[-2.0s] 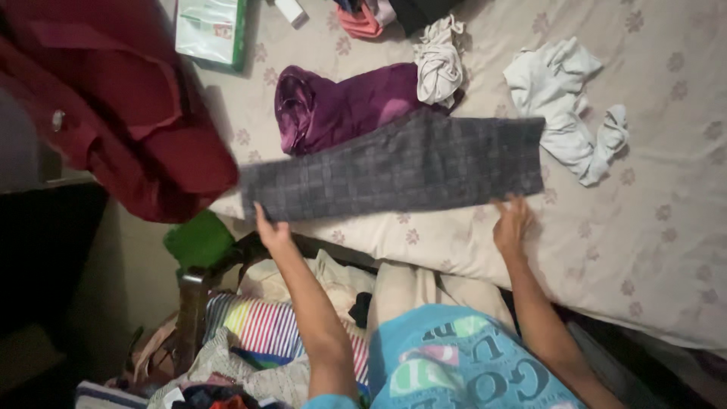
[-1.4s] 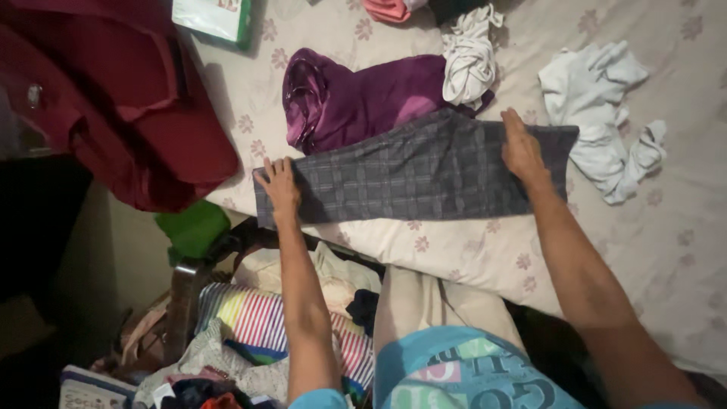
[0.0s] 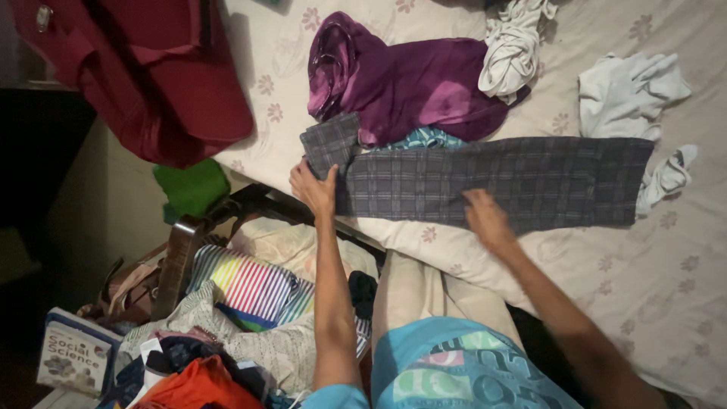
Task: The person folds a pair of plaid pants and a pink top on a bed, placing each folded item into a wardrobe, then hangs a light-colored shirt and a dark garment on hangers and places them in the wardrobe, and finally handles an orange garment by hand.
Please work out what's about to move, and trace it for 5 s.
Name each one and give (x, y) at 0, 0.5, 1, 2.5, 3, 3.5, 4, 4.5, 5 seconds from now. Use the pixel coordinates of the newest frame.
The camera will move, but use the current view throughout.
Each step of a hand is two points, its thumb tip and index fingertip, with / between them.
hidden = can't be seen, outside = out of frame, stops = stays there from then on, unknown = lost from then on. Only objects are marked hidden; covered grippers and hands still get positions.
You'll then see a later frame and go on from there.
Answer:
gray plaid pants: (483, 185) (524, 195) (526, 201) (557, 218) (518, 248) (468, 335) (456, 399) outside outside
left hand: (337, 167)/(305, 159) (440, 224)/(436, 216) (396, 223)/(366, 205) (568, 255)/(545, 217) (513, 263)/(501, 236) (479, 385)/(483, 356) (436, 393)/(448, 350) outside unknown
right hand: (470, 208)/(468, 191) (526, 192)/(491, 191) (513, 225)/(532, 207) (568, 259)/(540, 238) (513, 289)/(510, 273) (522, 337)/(503, 314) (500, 407)/(513, 374) outside outside

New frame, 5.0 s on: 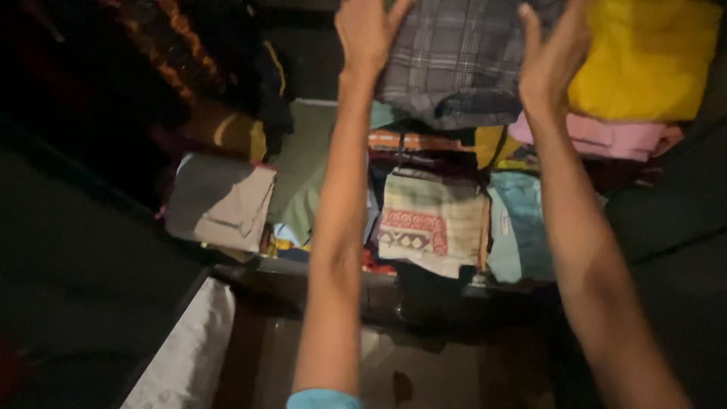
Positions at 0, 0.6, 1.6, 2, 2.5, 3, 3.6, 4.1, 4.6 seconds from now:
right hand: (522, 25)/outside (476, 46)/(480, 19) outside outside outside outside outside outside outside

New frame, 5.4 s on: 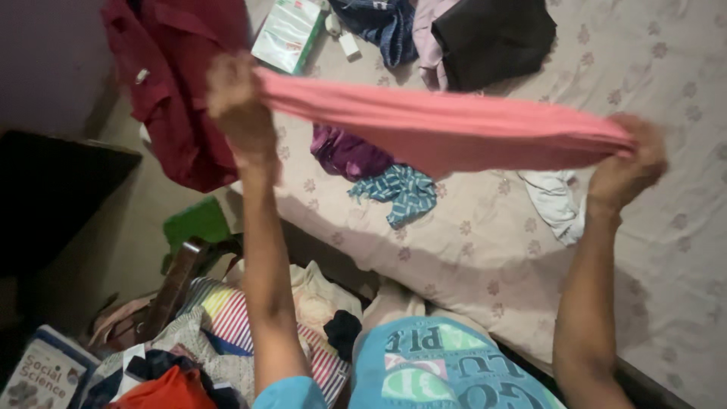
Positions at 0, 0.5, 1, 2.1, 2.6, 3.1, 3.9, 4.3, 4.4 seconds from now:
coral pink leggings: (443, 127) (391, 196) (367, 206) (437, 196) (427, 193) (412, 199) (453, 218) (476, 218) (478, 220)
left hand: (244, 68)/(244, 58) (277, 220)/(274, 198) (382, 258)/(386, 228) (323, 184)/(317, 164) (271, 166)/(276, 163) (273, 171)/(255, 153) (422, 233)/(413, 208) (373, 215)/(356, 197) (375, 219)/(364, 204)
right hand: (617, 139)/(611, 128) (513, 253)/(505, 237) (461, 211)/(459, 216) (436, 198)/(442, 185) (416, 188)/(416, 161) (381, 205)/(388, 181) (436, 203)/(432, 203) (458, 223)/(474, 208) (433, 241)/(446, 213)

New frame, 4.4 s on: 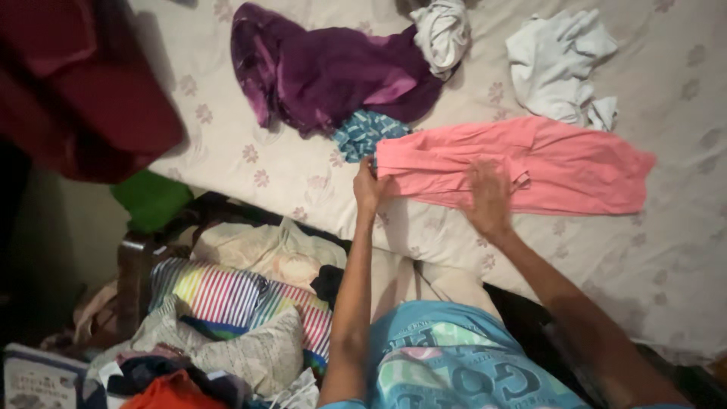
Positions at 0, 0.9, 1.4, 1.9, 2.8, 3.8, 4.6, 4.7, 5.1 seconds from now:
coral pink leggings: (517, 167) (559, 132) (449, 163) (473, 161) (374, 274) outside outside outside outside
left hand: (388, 175)/(371, 157) (484, 147)/(456, 124) (481, 199)/(461, 171) (446, 186)/(419, 162) (355, 330)/(352, 296) outside outside outside outside
right hand: (462, 197)/(478, 163) (515, 160)/(524, 146) (470, 188)/(476, 167) (497, 163)/(495, 145) (420, 272)/(414, 240) outside outside outside outside

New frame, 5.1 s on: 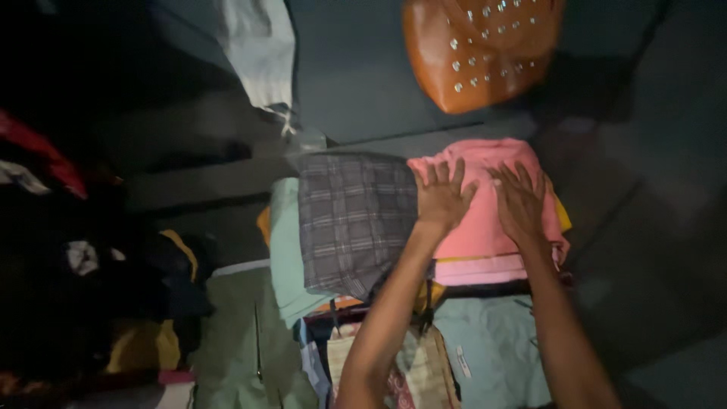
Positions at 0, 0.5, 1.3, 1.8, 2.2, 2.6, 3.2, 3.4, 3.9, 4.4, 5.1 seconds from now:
left hand: (476, 185)/(458, 158) (466, 224)/(453, 194) outside unknown
right hand: (505, 187)/(502, 169) (501, 193)/(497, 174) outside unknown

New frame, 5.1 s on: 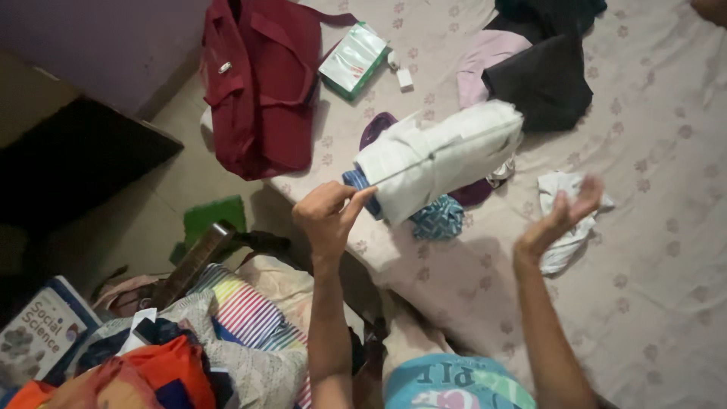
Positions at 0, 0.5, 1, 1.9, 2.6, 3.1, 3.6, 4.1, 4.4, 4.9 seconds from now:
wire hanger with white and blue clothes: (437, 159) (505, 321) (506, 318) (556, 284) (552, 276) (563, 254) (558, 250) (536, 258) (537, 254) (596, 239)
light pink garment: (486, 62) (486, 62) (486, 62) (434, 136) (461, 133) (476, 139) (458, 155) (433, 175) (463, 162) (576, 161)
black garment: (540, 77) (540, 77) (449, 154) (474, 182) (489, 173) stops
left hand: (371, 186)/(353, 193) (462, 265)/(451, 251) (408, 170)/(384, 146) (431, 291)/(445, 269) (439, 245)/(454, 222) (429, 233)/(432, 213) (403, 222)/(413, 212) (360, 171)/(346, 149) (376, 179)/(374, 168) (472, 182)/(473, 156)
right hand: (548, 192)/(579, 177) (505, 307)/(515, 307) (543, 360)/(539, 360) (584, 349)/(588, 356) (574, 348)/(583, 348) (580, 318)/(590, 327) (570, 312)/(577, 313) (553, 322)/(556, 316) (549, 310)/(552, 309) (584, 281)/(568, 276)

